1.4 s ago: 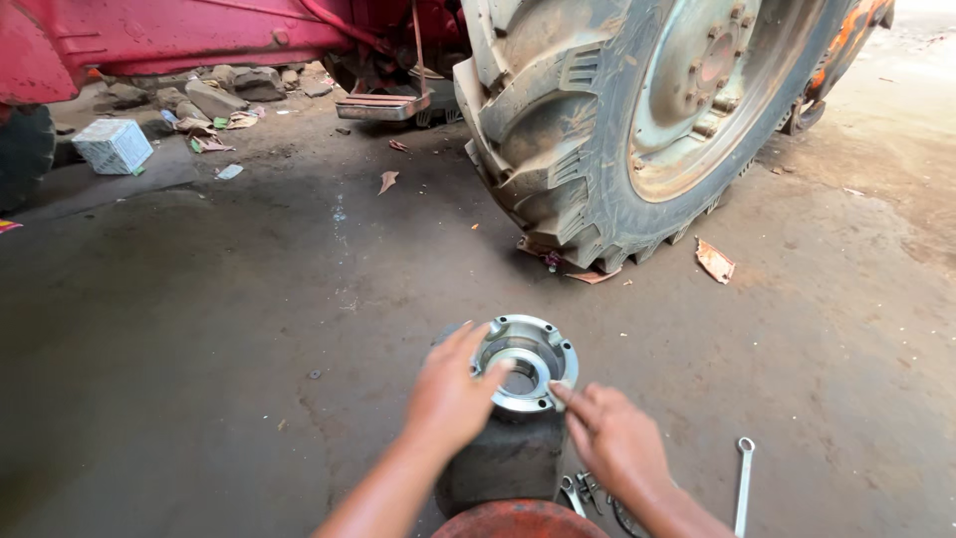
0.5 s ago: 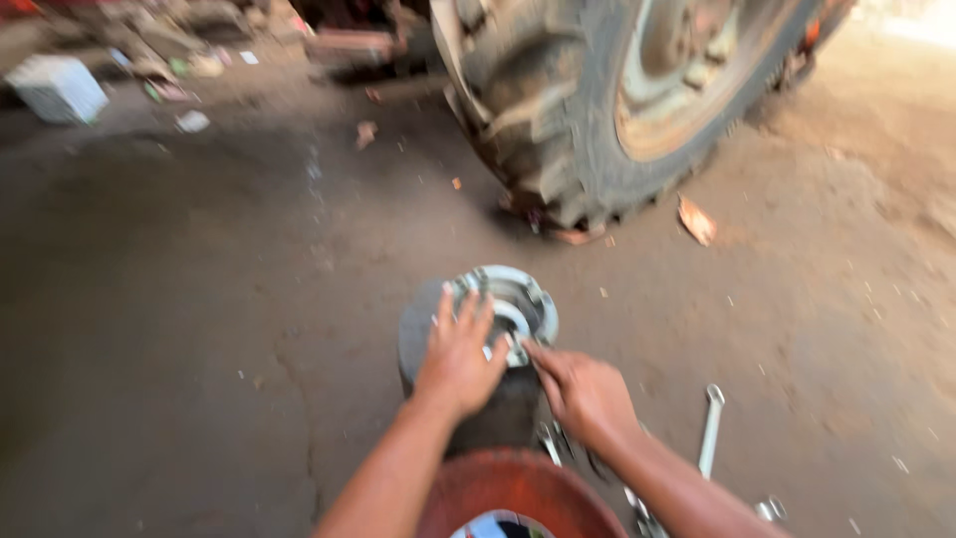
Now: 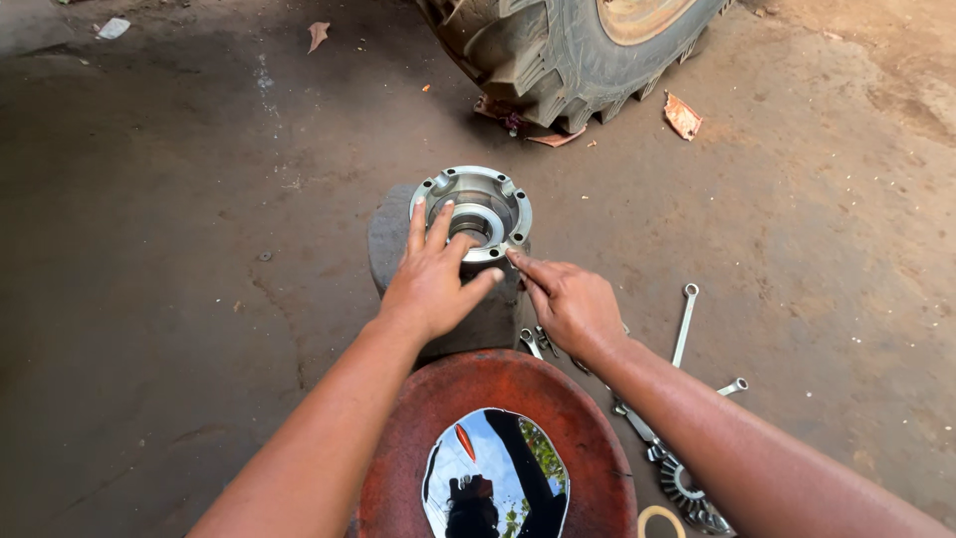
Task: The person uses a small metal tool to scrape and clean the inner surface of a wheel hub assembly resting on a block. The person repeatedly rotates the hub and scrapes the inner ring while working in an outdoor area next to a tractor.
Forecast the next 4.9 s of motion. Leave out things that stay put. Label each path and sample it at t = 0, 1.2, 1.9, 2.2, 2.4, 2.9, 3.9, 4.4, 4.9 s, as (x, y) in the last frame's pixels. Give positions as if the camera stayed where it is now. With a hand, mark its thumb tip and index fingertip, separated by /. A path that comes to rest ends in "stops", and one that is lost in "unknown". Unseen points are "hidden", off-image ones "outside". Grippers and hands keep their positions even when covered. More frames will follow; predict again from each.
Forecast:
small metal scraping tool: (512, 256) (493, 246) (499, 245) (489, 254) (487, 244) (493, 255) (498, 250) (505, 258) (494, 252)
left hand: (495, 276)/(473, 242) (489, 277)/(459, 245) (485, 277)/(466, 240) (477, 300)/(461, 241) (476, 303)/(467, 234) (472, 276)/(468, 253) stops
right hand: (524, 272)/(508, 244) (516, 287)/(493, 244) (519, 279)/(500, 249) (510, 283)/(489, 254) (507, 277)/(489, 249) (509, 277)/(488, 250) (518, 301)/(499, 247) (520, 284)/(495, 246) (520, 284)/(499, 254)

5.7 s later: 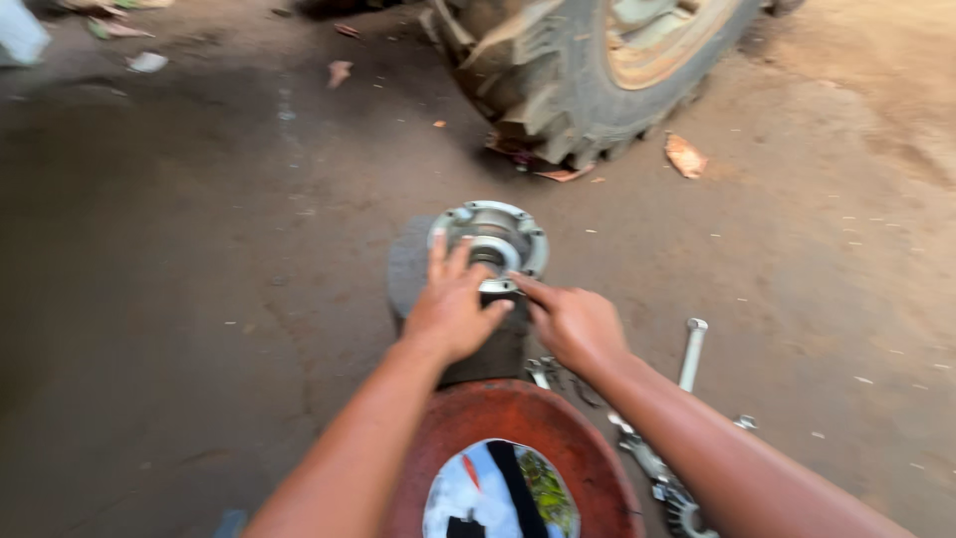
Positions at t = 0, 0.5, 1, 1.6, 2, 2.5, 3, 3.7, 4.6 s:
left hand: (505, 311)/(489, 280) (500, 287)/(482, 279) stops

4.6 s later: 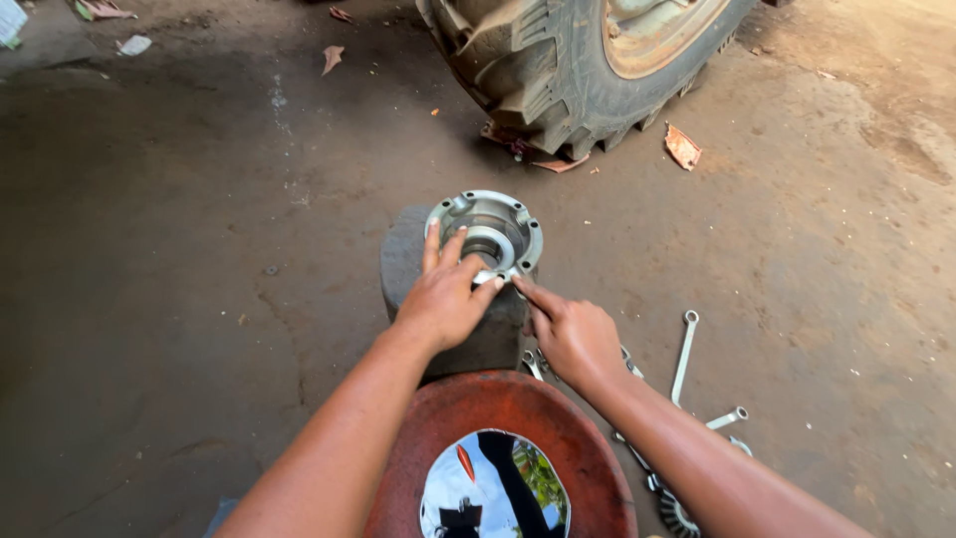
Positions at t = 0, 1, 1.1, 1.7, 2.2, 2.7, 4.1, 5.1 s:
small metal scraping tool: (517, 281) (507, 269) (512, 282) (510, 267) (514, 279) (514, 273) (521, 259) (512, 279)
right hand: (524, 297)/(505, 272) (525, 300)/(507, 271) (528, 302)/(509, 273) (528, 295)/(509, 267) (528, 298)/(508, 272) (529, 297)/(508, 270) (542, 283)/(529, 258) (527, 307)/(507, 272)

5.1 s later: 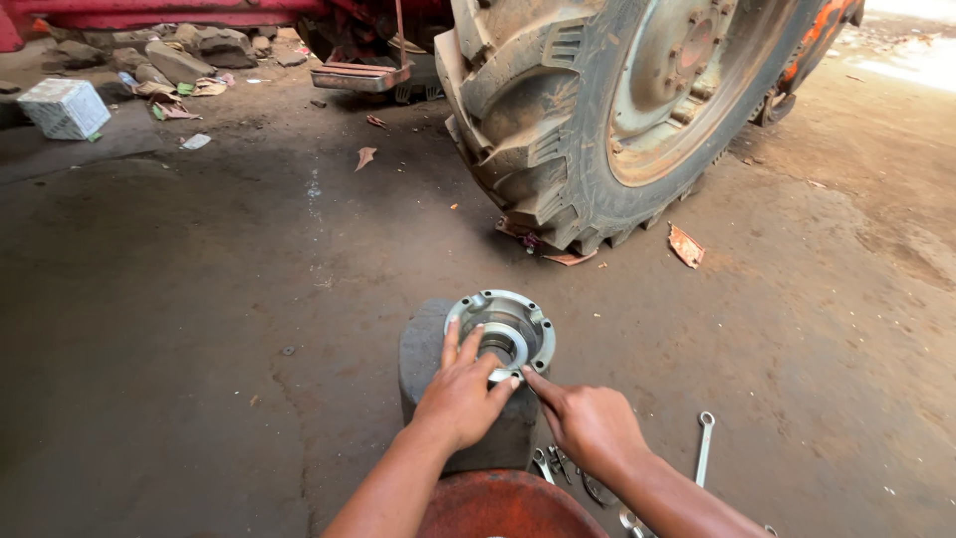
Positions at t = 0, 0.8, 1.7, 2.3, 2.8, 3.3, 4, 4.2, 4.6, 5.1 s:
small metal scraping tool: (526, 371) (529, 354) (515, 363) (522, 370) (529, 371) (525, 362) (521, 353) stops
left hand: (513, 382)/(499, 368) (514, 384)/(496, 373) (513, 383)/(497, 371) (514, 383)/(499, 371) (514, 383)/(495, 366) (517, 374)/(502, 358) (508, 365)/(509, 345) stops
right hand: (541, 401)/(520, 363) (548, 376)/(534, 359) (542, 426)/(521, 357) (541, 396)/(522, 366) (535, 398)/(519, 365) (528, 376)/(533, 368) (526, 357)/(534, 347) (525, 362)/(530, 355) (522, 384)/(518, 356) (523, 375)/(515, 358)

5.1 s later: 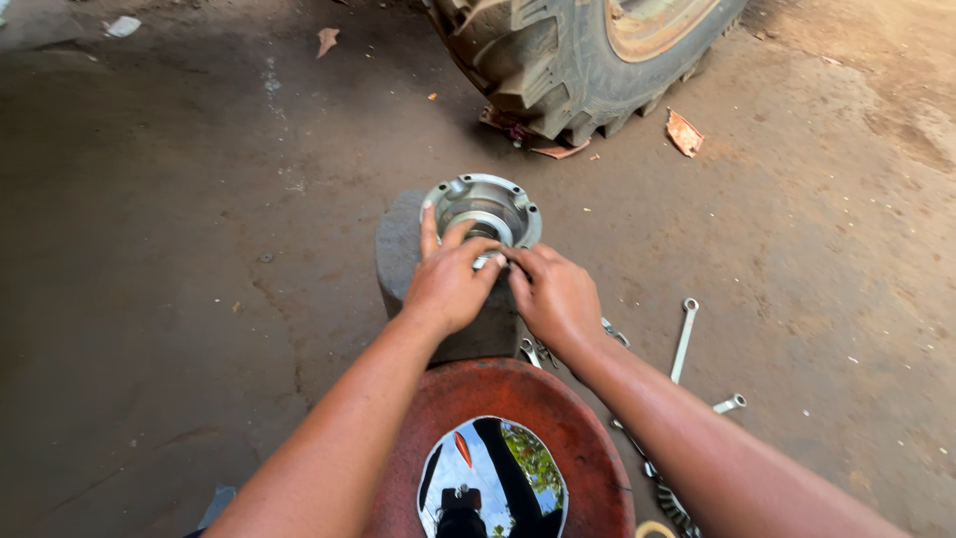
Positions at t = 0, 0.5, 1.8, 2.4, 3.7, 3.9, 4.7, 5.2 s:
small metal scraping tool: (505, 254) (511, 262) (513, 256) (514, 263) (518, 274) (509, 261) (514, 269) (498, 249)
left hand: (497, 262)/(494, 246) (498, 274)/(479, 225) (496, 276)/(484, 232) (496, 283)/(486, 235) (501, 284)/(490, 239) (498, 289)/(490, 240) (495, 299)/(487, 244) (494, 294)/(474, 239)
right hand: (511, 270)/(503, 254) (512, 271)/(505, 254) (515, 273)/(504, 254) (517, 280)/(506, 261) (523, 290)/(512, 265) (523, 284)/(514, 267) (520, 286)/(507, 267) (510, 275)/(500, 256)

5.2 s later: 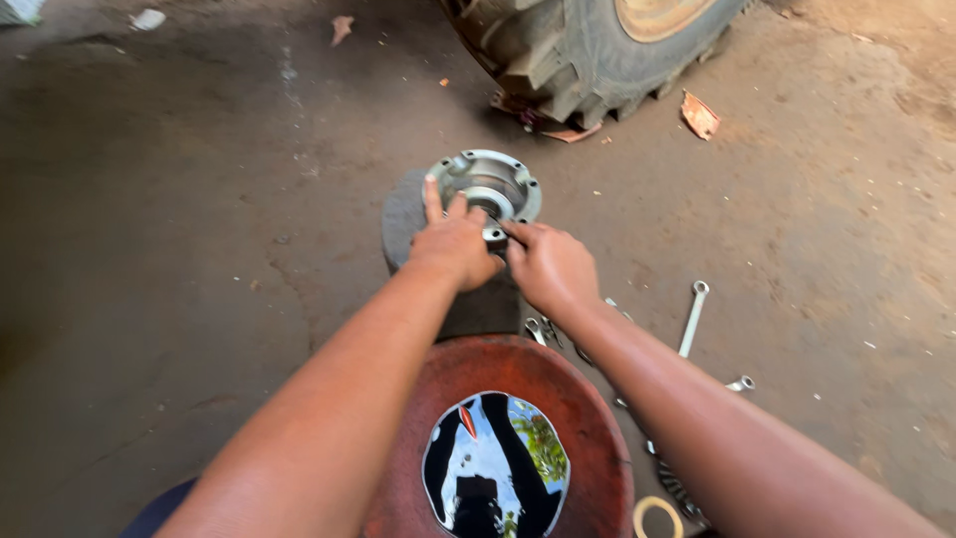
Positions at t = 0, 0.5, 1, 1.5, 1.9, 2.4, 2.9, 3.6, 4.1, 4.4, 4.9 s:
right hand: (516, 251)/(507, 234) (512, 273)/(500, 226) (522, 297)/(502, 225) (521, 302)/(504, 228) (512, 268)/(497, 228) (522, 255)/(502, 227) (516, 247)/(501, 217) (521, 252)/(505, 220) (528, 262)/(515, 235) (522, 255)/(506, 225) (520, 250)/(508, 219)

